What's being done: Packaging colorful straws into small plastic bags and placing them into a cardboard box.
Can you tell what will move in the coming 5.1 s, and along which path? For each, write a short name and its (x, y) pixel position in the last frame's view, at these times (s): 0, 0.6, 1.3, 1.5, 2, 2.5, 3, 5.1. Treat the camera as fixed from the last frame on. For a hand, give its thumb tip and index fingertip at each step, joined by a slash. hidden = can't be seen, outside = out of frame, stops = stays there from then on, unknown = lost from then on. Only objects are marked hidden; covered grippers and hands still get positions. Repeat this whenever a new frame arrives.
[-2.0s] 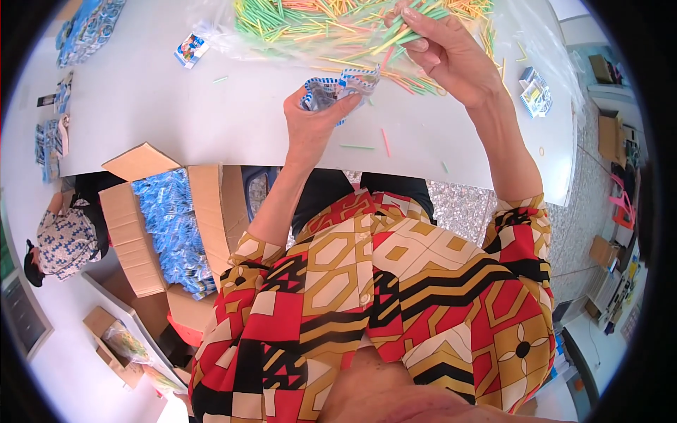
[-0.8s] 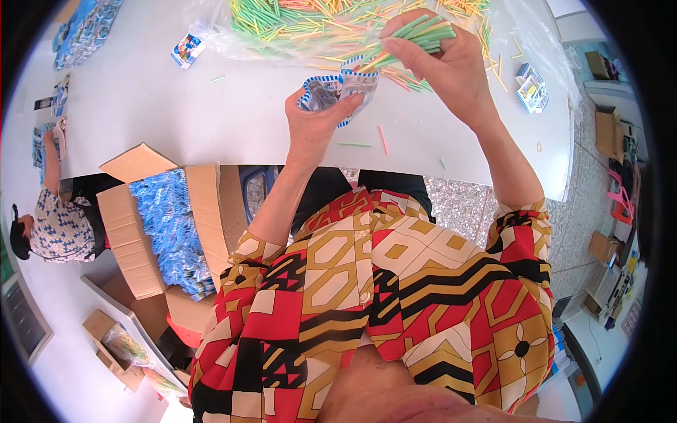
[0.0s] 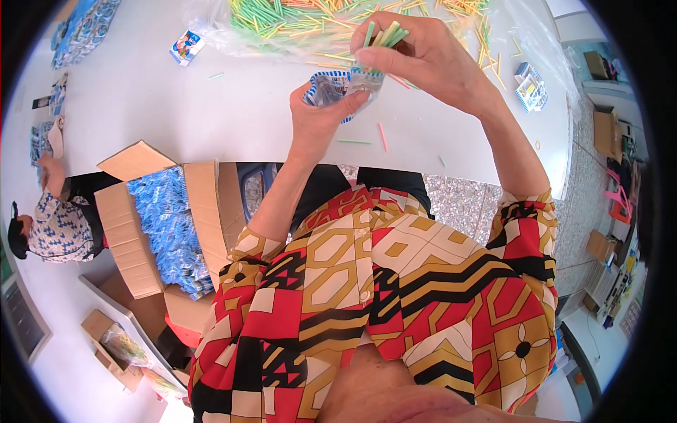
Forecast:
stack of blue-and-white plastic bags: (325, 89) (323, 84) (316, 79) (319, 75) (333, 95) (340, 93) (313, 90) (304, 129)
small blue-edged plastic bag: (365, 82) (367, 73) (363, 70) (393, 61) (504, 85) (522, 86) stops
small blue-edged plastic bag: hidden hidden hidden hidden hidden hidden (344, 107) (335, 117)
bunch of green and yellow straws: (379, 49) (374, 65) (364, 66) (386, 71) (498, 88) hidden hidden hidden
left hand: (362, 95)/(356, 85) (363, 91)/(356, 75) (361, 86)/(352, 67) (350, 79)/(346, 69) (345, 84)/(350, 75) (361, 90)/(362, 84) (347, 94)/(346, 83) (340, 133)/(337, 116)
right hand: (366, 56)/(363, 53) (384, 5)/(354, 20) (392, 61)/(380, 55) (427, 53)/(416, 43) (518, 84)/(514, 79) (468, 62)/(470, 49) (354, 76)/(358, 74) (353, 117)/(344, 98)

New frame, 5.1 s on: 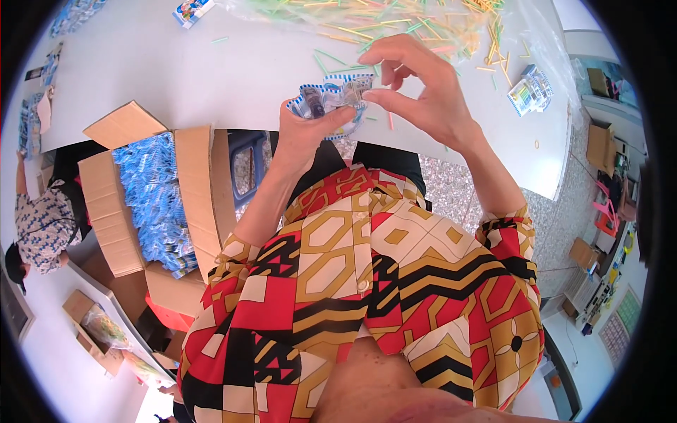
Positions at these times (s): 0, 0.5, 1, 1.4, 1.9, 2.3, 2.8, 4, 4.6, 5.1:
stack of blue-and-white plastic bags: (313, 104) (321, 115) (311, 112) (295, 89) (294, 88) (299, 90) (302, 90) (303, 73) (319, 72) (325, 72)
small blue-edged plastic bag: (349, 95) (356, 107) (345, 105) (322, 72) (328, 72) (334, 73) (336, 72) (343, 55) (355, 59) (356, 63)
bunch of green straws: hidden hidden hidden hidden hidden hidden hidden outside (398, 82) (402, 62)
left hand: (352, 112)/(349, 94) (348, 120)/(341, 116) (340, 117)/(335, 110) (333, 90)/(323, 71) (335, 89)/(324, 68) (340, 94)/(332, 73) (345, 91)/(338, 73) (342, 76)/(335, 63) (349, 76)/(343, 68) (358, 78)/(352, 70)
right hand: (370, 97)/(363, 77) (364, 130)/(364, 119) (370, 108)/(365, 97) outside outside outside outside outside (386, 71)/(375, 63) (384, 62)/(374, 51)

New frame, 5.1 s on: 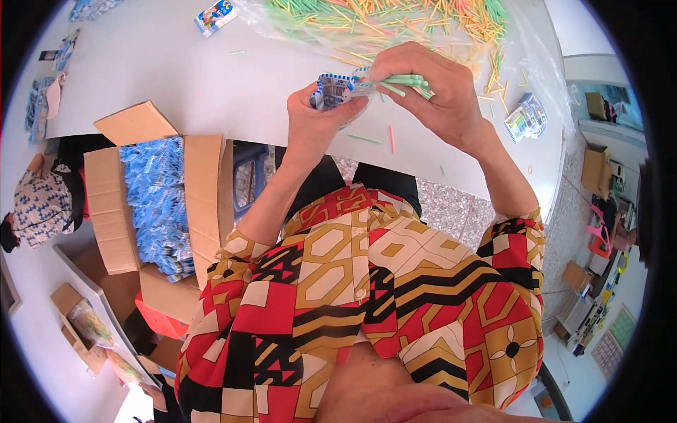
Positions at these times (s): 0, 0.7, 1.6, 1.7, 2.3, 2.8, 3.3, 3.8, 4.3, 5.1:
stack of blue-and-white plastic bags: (332, 91) (350, 67) (352, 67) (349, 67) (358, 76) (348, 72) (346, 76) (354, 81) (359, 82) (333, 83)
small blue-edged plastic bag: (361, 84) (390, 62) (398, 67) (397, 65) (406, 79) (406, 68) (470, 98) (520, 124) (528, 115) (528, 115)
small blue-edged plastic bag: hidden hidden hidden hidden hidden hidden hidden hidden (371, 89) (369, 104)
bunch of green straws: (402, 84) (400, 41) (391, 46) (388, 48) (396, 69) (383, 67) (463, 104) (518, 126) hidden hidden
left hand: (362, 99)/(356, 91) (377, 78)/(372, 69) (383, 80)/(376, 69) (382, 80)/(377, 69) (384, 90)/(380, 79) (389, 89)/(384, 73) (368, 76)/(370, 71) (373, 79)/(374, 70) (383, 92)/(380, 83) (368, 103)/(364, 83)
right hand: (386, 83)/(378, 72) (408, 19)/(377, 30) (396, 34)/(366, 27) (414, 23)/(377, 12) (397, 46)/(374, 28) (416, 67)/(404, 56) (484, 103)/(479, 93) (535, 126)/(532, 121) (418, 85)/(418, 75) (382, 81)/(376, 73)

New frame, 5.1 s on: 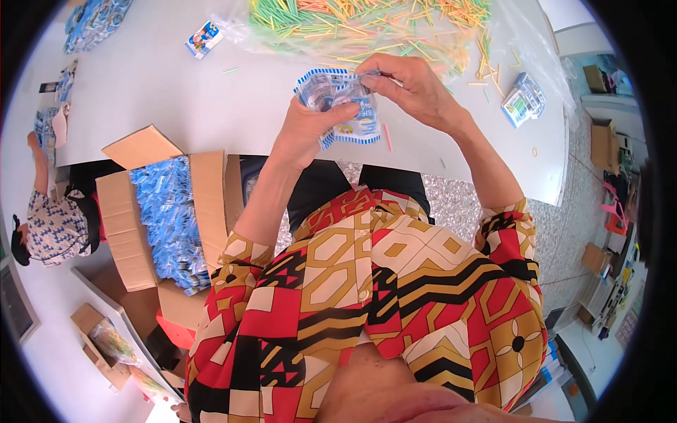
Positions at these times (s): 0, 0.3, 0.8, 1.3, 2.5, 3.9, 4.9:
stack of blue-and-white plastic bags: (318, 92) (317, 94) (308, 94) (312, 112) (279, 120) (281, 105) (302, 101)
small blue-edged plastic bag: (357, 109) (356, 101) (343, 100) (339, 114) (312, 109) (318, 96) (335, 82)
bunch of green and yellow straws: hidden hidden hidden hidden hidden outside (398, 69)
left hand: (355, 108)/(351, 88) (355, 109)/(345, 90) (348, 104)/(335, 92) (345, 119)/(338, 107) (315, 115)/(304, 104) (321, 101)/(308, 87) (323, 102)/(315, 95)
right hand: (366, 84)/(361, 77) (367, 94)/(362, 86) (365, 83)/(359, 72) (347, 97)/(344, 92) (286, 8)/(288, 10) outside (378, 65)/(370, 52)

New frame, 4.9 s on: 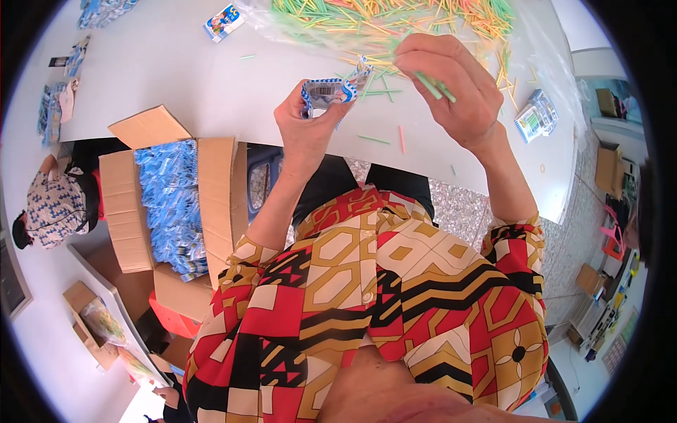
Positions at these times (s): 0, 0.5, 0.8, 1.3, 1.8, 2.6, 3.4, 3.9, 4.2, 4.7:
stack of blue-and-white plastic bags: (322, 96) (322, 93) (320, 94) (334, 95) (343, 93) (349, 93) (347, 92) (353, 95) (355, 96) (350, 94)
small blue-edged plastic bag: (357, 81) (357, 84) (361, 87) (382, 84) (396, 89) (399, 83) (402, 82) (395, 95) (406, 91) (408, 95)
bunch of green and yellow straws: (425, 79) (415, 97) (426, 75) (420, 79) (414, 87) (409, 95) (425, 114) (418, 81) (406, 81) (400, 87)
left hand: (343, 100)/(335, 92) (354, 97)/(344, 92) (358, 100)/(346, 94) (365, 104)/(353, 94) (370, 103)/(360, 96) (370, 100)/(366, 94) (373, 100)/(365, 95) (377, 104)/(373, 95) (382, 107)/(377, 99) (386, 111)/(380, 91)
right hand: (405, 72)/(401, 60) (407, 93)/(404, 82) (426, 81)/(421, 67) (414, 89)/(403, 76) (415, 95)/(401, 79) (409, 102)/(399, 91) (421, 104)/(412, 90) (413, 89)/(406, 77) (416, 84)/(400, 66) (424, 91)/(410, 79)

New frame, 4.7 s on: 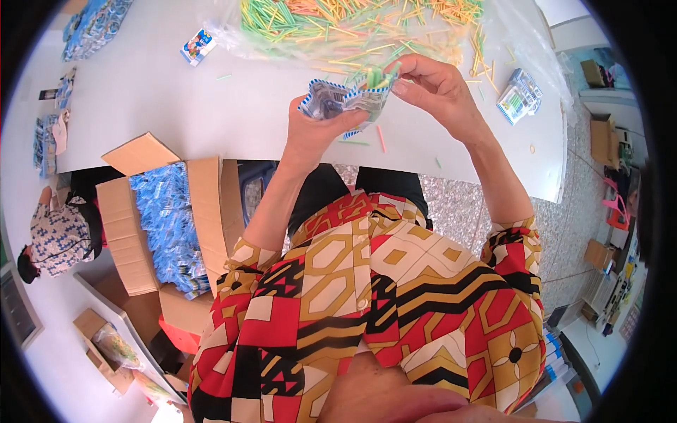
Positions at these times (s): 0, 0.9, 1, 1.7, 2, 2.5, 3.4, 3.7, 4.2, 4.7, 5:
stack of blue-and-white plastic bags: (324, 102) (340, 100) (342, 100) (336, 103) (317, 102) (324, 105) (308, 108) (310, 109) (309, 107) (312, 110) (312, 113)
small blue-edged plastic bag: (371, 96) (515, 104) stops
small blue-edged plastic bag: hidden hidden hidden (349, 107) (360, 115) (364, 110) (351, 105) (355, 107) (352, 100) stops
bunch of green and yellow straws: (373, 87) (513, 107) (515, 107) hidden hidden hidden hidden hidden hidden hidden hidden
left hand: (362, 113)/(354, 94) (356, 96)/(362, 87) (354, 96)/(361, 87) (358, 109)/(355, 96) (354, 111)/(348, 92) (359, 120)/(351, 101) (350, 120)/(338, 98) (354, 124)/(341, 96) (343, 114)/(336, 98) (344, 117)/(338, 104) (340, 118)/(336, 107)
right hand: (398, 88)/(382, 77) (528, 105)/(533, 101) (529, 102)/(535, 98) (350, 95)/(357, 92) (359, 93)/(357, 90) (367, 97)/(366, 90) (369, 92)/(365, 68) (358, 101)/(355, 96) (359, 98)/(352, 82) (365, 97)/(362, 82) (374, 102)/(371, 97)

